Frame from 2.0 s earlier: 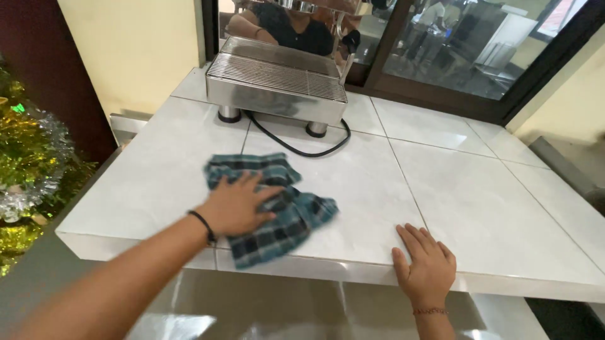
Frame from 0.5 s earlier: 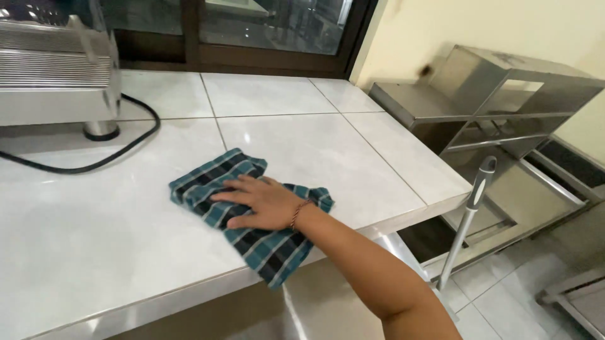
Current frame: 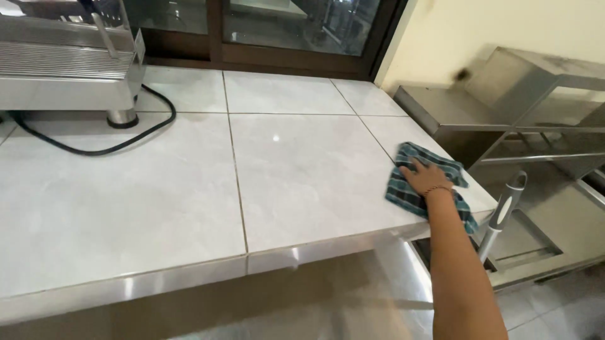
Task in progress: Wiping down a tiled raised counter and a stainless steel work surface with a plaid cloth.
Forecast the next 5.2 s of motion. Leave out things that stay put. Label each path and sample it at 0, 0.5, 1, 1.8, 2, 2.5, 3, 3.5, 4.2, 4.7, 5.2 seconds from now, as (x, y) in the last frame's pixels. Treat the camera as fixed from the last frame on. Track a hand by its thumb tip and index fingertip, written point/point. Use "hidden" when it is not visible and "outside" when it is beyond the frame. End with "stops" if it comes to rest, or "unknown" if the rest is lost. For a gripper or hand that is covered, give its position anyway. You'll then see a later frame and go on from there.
blue plaid cloth: (427, 184) (391, 307) outside outside (345, 279) (357, 287) (355, 310) outside outside outside outside
right hand: (399, 169)/(410, 159) (406, 292)/(410, 281) outside outside/(263, 332) (332, 277)/(329, 259) (338, 284)/(338, 266) (331, 298)/(344, 282) outside outside outside outside

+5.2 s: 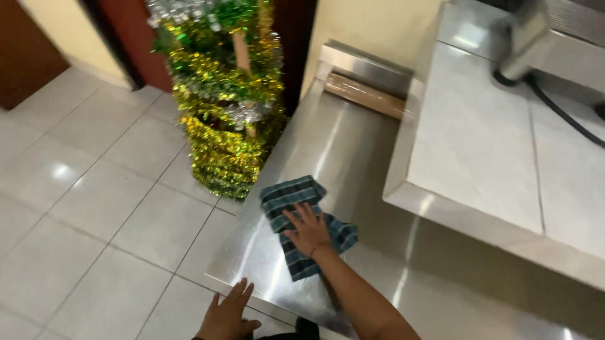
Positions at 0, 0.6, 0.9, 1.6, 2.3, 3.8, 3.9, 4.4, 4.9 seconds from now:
blue plaid cloth: (304, 225) (377, 288) (457, 324) (421, 314) outside outside outside outside outside
left hand: (257, 326)/(250, 283) (244, 304)/(254, 269) (278, 301)/(287, 279) (436, 336)/(428, 297) outside outside outside outside outside
right hand: (285, 231)/(286, 210) (356, 285)/(367, 266) (436, 301)/(461, 298) outside outside outside outside outside outside

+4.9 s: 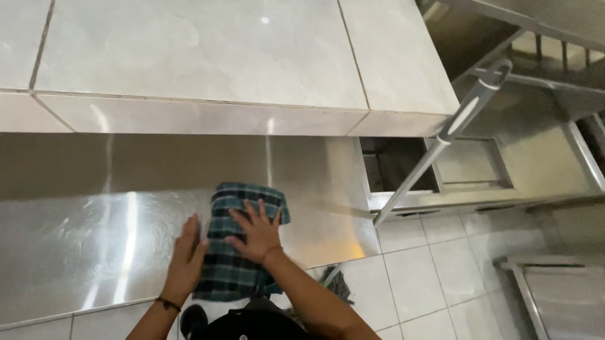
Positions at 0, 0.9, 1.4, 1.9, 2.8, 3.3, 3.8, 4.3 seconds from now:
blue plaid cloth: (243, 240) (315, 193) (196, 230) (280, 185) outside outside outside outside
left hand: (202, 239)/(195, 217) (199, 254)/(173, 234) (104, 334)/(74, 311) outside outside outside outside outside
right hand: (225, 240)/(232, 211) (307, 185)/(315, 164) (182, 241)/(199, 203) (267, 177)/(288, 165) outside outside outside outside

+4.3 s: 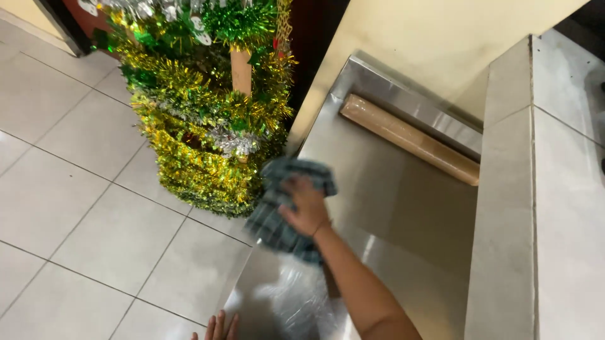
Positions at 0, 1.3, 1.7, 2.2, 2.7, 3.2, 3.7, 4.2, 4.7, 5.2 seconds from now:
blue plaid cloth: (293, 208) outside outside outside outside outside outside outside outside outside
left hand: (237, 326)/(232, 310) (236, 321)/(219, 294) (254, 303)/(253, 281) outside outside/(317, 329) outside outside outside/(356, 333) outside (435, 258)/(439, 242)
right hand: (282, 209)/(285, 183) outside outside outside outside outside outside outside outside outside

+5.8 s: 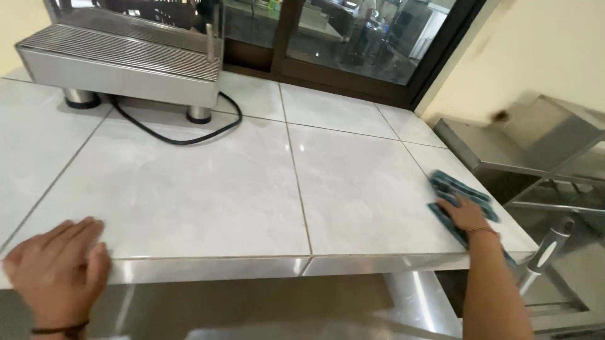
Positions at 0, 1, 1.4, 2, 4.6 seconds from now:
blue plaid cloth: (465, 210) (56, 153) (64, 118) (340, 210) (287, 216)
left hand: (100, 236)/(98, 225) outside outside outside unknown
right hand: (437, 200)/(454, 192) (9, 172)/(17, 139) (13, 130)/(23, 108) (304, 197)/(325, 182) (279, 220)/(286, 202)

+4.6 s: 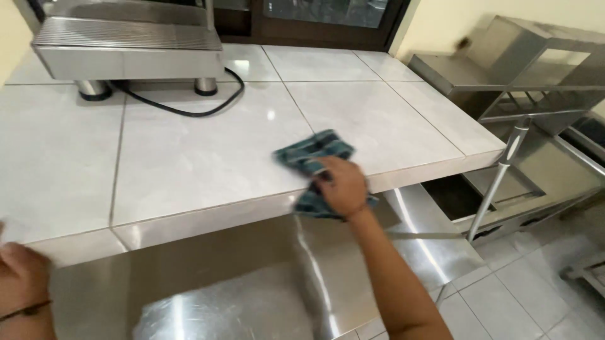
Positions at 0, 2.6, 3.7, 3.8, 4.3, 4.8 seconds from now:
blue plaid cloth: (321, 173) (439, 152) (301, 146) (295, 141) (39, 174) (30, 127)
right hand: (314, 179)/(318, 161) (421, 144)/(426, 135) (269, 135)/(287, 119) (254, 135)/(274, 115) outside outside

